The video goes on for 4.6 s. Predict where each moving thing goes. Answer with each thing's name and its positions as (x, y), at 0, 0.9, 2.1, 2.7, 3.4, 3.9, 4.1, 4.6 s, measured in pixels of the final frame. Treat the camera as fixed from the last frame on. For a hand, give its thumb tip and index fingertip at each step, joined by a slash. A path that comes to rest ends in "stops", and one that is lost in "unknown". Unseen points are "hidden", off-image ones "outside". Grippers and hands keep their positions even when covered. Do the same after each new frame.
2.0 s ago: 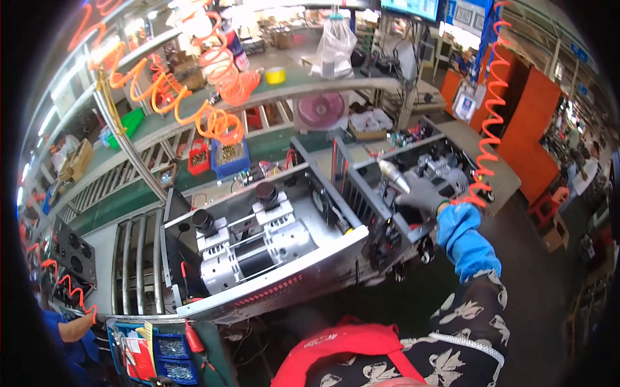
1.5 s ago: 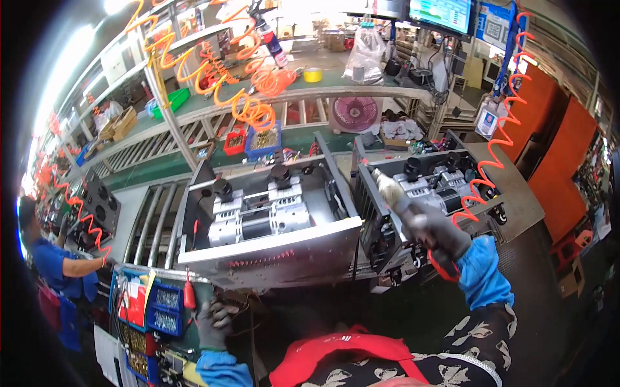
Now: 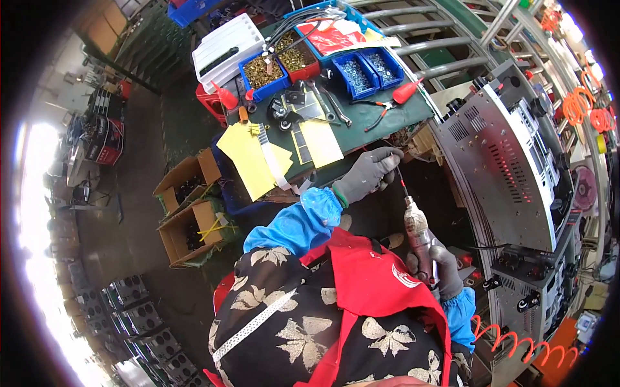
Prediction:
pneumatic screwdriver with orange coiled hose: (419, 237) (419, 244) (488, 290) (498, 280) (501, 278) (494, 290) (482, 294) (478, 295)
swivel caster wheel: (287, 120) (280, 118) (534, 246) (541, 247) stops
left hand: (396, 158)/(400, 161) (287, 127)/(277, 123) (514, 242)/(514, 236) (532, 242)/(529, 238) (533, 247)/(532, 242) (514, 225)/(514, 222) (503, 223)/(505, 224) (503, 223)/(502, 227)
right hand: (438, 249)/(413, 233) (424, 259)/(416, 239) (483, 301)/(490, 277) (499, 283)/(503, 268) (502, 280)/(499, 268) (491, 293)/(494, 279) (476, 303)/(483, 284) (469, 308)/(479, 283)

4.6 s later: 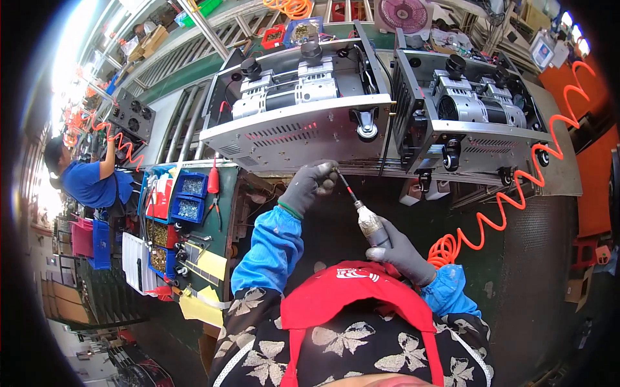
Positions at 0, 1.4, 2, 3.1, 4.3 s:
pneumatic screwdriver with orange coiled hose: (374, 231) (370, 230) (363, 224) (364, 181) (344, 235)
left hand: (327, 163)/(334, 164) (325, 158)/(329, 165) (325, 146)/(333, 155) (361, 172)/(366, 184) (285, 180)/(293, 176)
right hand: (369, 254)/(371, 218) (379, 232)/(362, 232) (363, 233)/(356, 217) (354, 188)/(357, 178) (341, 257)/(341, 223)

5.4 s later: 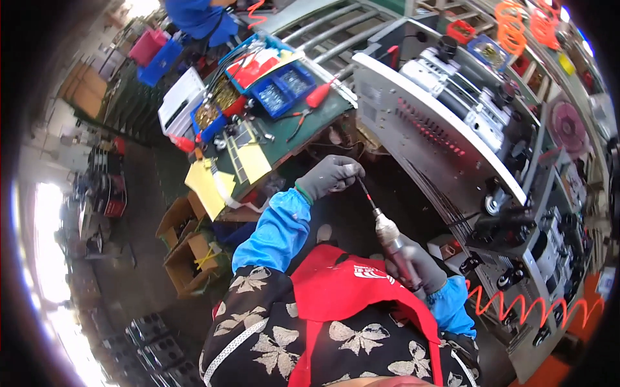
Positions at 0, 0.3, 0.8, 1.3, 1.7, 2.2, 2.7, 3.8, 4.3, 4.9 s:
pneumatic screwdriver with orange coiled hose: (392, 242) (359, 221) (309, 177) (321, 189) (341, 199) (405, 271) (426, 261) (429, 253) (429, 252) (399, 276)
swivel caster wheel: hidden hidden (246, 115) (241, 102) (313, 130) (420, 207) (448, 215) (450, 208) stops
left hand: (359, 167)/(360, 177) (327, 160)/(332, 171) (251, 111)/(253, 118) (240, 102)/(247, 104) (319, 142)/(327, 143) (415, 222)/(414, 214) (445, 224)/(443, 220) (449, 216)/(448, 204) (451, 217)/(448, 204) (411, 209)/(414, 216)
right hand: (403, 255)/(386, 237) (356, 234)/(355, 216) (298, 184)/(312, 174) (309, 196)/(328, 188) (326, 213)/(344, 191) (391, 283)/(407, 259) (419, 264)/(431, 253) (422, 252)/(431, 245) (421, 248)/(433, 244) (389, 280)/(405, 267)

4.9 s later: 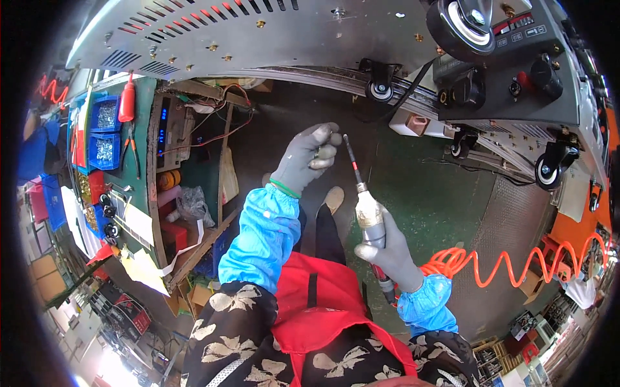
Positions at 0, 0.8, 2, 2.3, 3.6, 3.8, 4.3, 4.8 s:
pneumatic screwdriver with orange coiled hose: (371, 226) (372, 231) (360, 164) (367, 182) (219, 247) (217, 250) (189, 266) (164, 249)
left hand: (322, 125)/(335, 128) (317, 133)/(324, 144) (365, 142)/(360, 146) (338, 155)/(347, 141) (166, 191)/(176, 182) (164, 196)/(172, 187) (151, 203)/(157, 198) (129, 220)/(137, 212)
right hand: (359, 248)/(374, 204) (374, 245)/(357, 215) (343, 169)/(359, 141) (350, 200)/(363, 164) (211, 279)/(229, 227) (211, 283)/(225, 230) (187, 282)/(198, 263) (162, 280)/(172, 236)

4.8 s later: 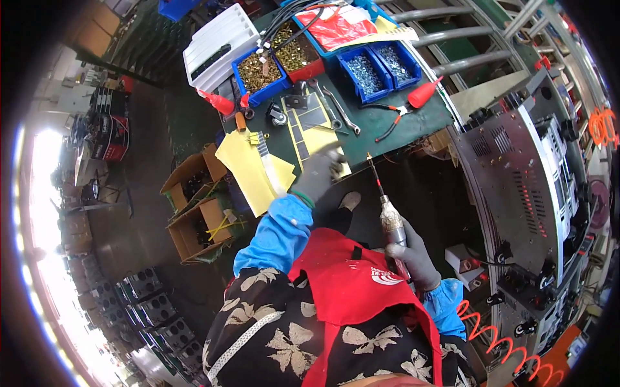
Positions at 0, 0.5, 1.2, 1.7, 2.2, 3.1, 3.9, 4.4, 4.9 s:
pneumatic screwdriver with orange coiled hose: (393, 229) (382, 211) (428, 227) (436, 233) (445, 229) (469, 202) (471, 198) (460, 216) (432, 220)
swivel caster wheel with brake: (277, 116) (267, 110) (448, 141) (467, 158) (461, 149) (510, 141) (512, 143) stops
left hand: (334, 148)/(341, 150) (280, 112)/(265, 120) (449, 126)/(450, 135) (464, 147)/(463, 153) (457, 152)/(447, 147) (508, 139)/(495, 140) (510, 142)/(499, 141) (482, 121)/(484, 128) (465, 125)/(467, 137)
right hand: (390, 251)/(389, 220) (371, 228)/(379, 200) (409, 239)/(435, 214) (421, 245)/(440, 220) (430, 242)/(449, 216) (461, 202)/(469, 191) (469, 196)/(464, 188) (448, 215)/(459, 204) (412, 230)/(436, 208)

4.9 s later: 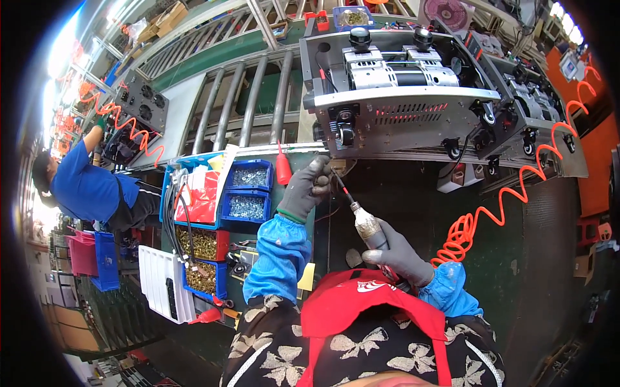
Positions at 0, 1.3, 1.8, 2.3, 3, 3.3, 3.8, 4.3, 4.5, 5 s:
pneumatic screwdriver with orange coiled hose: (371, 231) (375, 231) (358, 187) (348, 187) (366, 244) (372, 256) (383, 266) (374, 286) (378, 287) (383, 290)
swivel caster wheel with brake: (238, 266) (238, 266) (238, 266) (238, 266) (238, 266) (238, 266) (238, 266) (238, 266) (238, 264) (240, 253)
left hand: (315, 158)/(325, 160) (316, 158)/(331, 162) (339, 166)/(354, 177) (346, 171)/(353, 181) (307, 182)/(320, 182) (312, 194)/(321, 192) (324, 214)/(330, 212) (263, 252)/(266, 250) (228, 266)/(222, 251) (242, 266)/(232, 256)
right hand: (366, 256)/(367, 219) (383, 237)/(357, 232) (350, 203)/(350, 181) (337, 191)/(341, 178) (364, 269)/(360, 235) (371, 281)/(364, 248) (389, 286)/(376, 261) (385, 293)/(367, 289) (387, 293)/(373, 287) (388, 296)/(382, 296)

